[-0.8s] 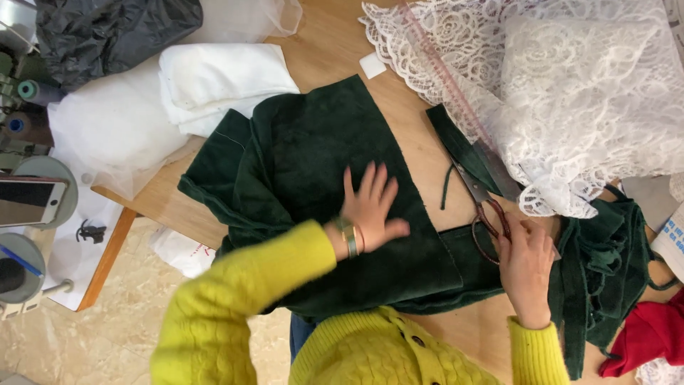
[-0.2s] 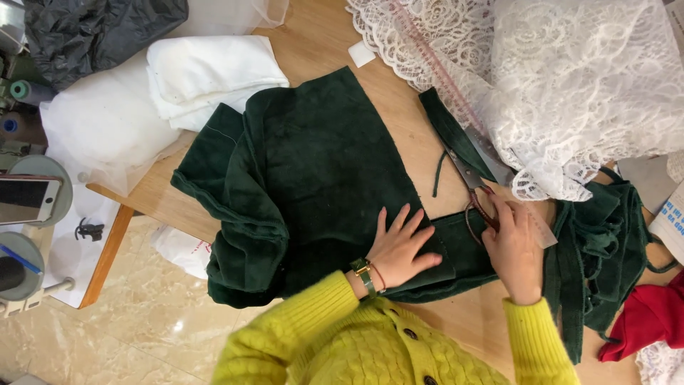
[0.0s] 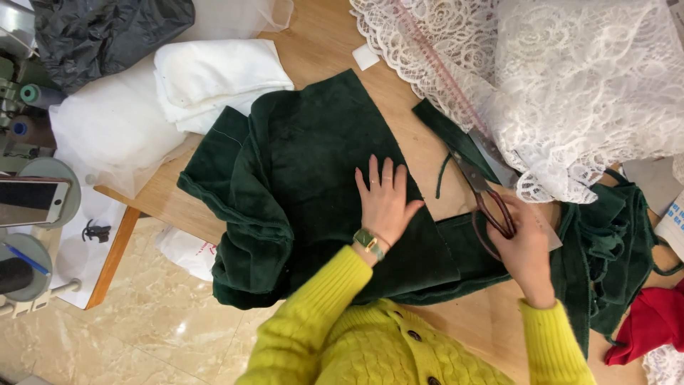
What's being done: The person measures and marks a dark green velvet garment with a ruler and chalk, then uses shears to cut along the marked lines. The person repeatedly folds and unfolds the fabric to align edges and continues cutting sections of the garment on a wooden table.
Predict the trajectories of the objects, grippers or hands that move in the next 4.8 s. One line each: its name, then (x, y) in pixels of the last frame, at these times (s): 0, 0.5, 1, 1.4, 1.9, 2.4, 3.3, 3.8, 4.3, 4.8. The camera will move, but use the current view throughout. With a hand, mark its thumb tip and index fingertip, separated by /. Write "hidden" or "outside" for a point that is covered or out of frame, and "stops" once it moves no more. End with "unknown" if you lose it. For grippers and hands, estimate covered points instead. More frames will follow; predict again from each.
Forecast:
large shears with red-brown handles: (478, 188) (518, 194) (436, 203) (421, 189) (424, 190) (423, 188) (413, 166) (398, 146) (397, 141) (393, 136)
left hand: (421, 204)/(405, 170) (395, 176)/(395, 179) stops
right hand: (489, 228)/(502, 194) (503, 239)/(504, 213) (461, 213)/(435, 197) (420, 191)/(414, 173) (420, 193)/(418, 179) (418, 181)/(412, 171) (408, 168)/(406, 171) (385, 153)/(394, 161) (384, 153)/(396, 160) (386, 146)/(393, 157)

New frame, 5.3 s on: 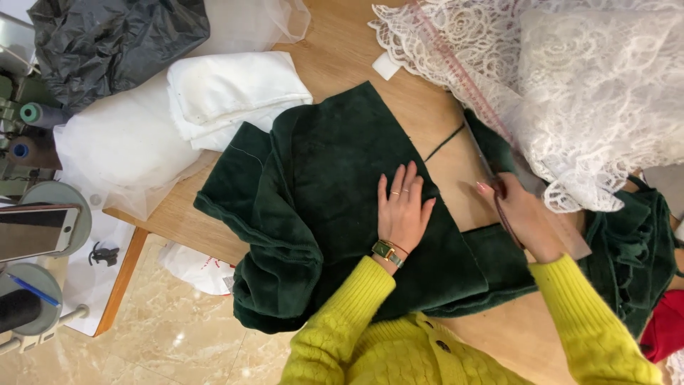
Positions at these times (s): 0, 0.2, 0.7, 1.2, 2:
large shears with red-brown handles: (493, 180) (511, 188) (509, 197) stops
dark green velvet offcut strip: (491, 144) (497, 144) (501, 157) stops
left hand: (435, 198)/(419, 178) (437, 204)/(405, 166) (400, 152)/(371, 121) (378, 128)/(353, 94) (329, 80)/(317, 66)
right hand: (470, 183)/(490, 175) (492, 204)/(520, 186) (507, 245)/(519, 225) (499, 359)/(494, 348) (483, 300)/(494, 302)

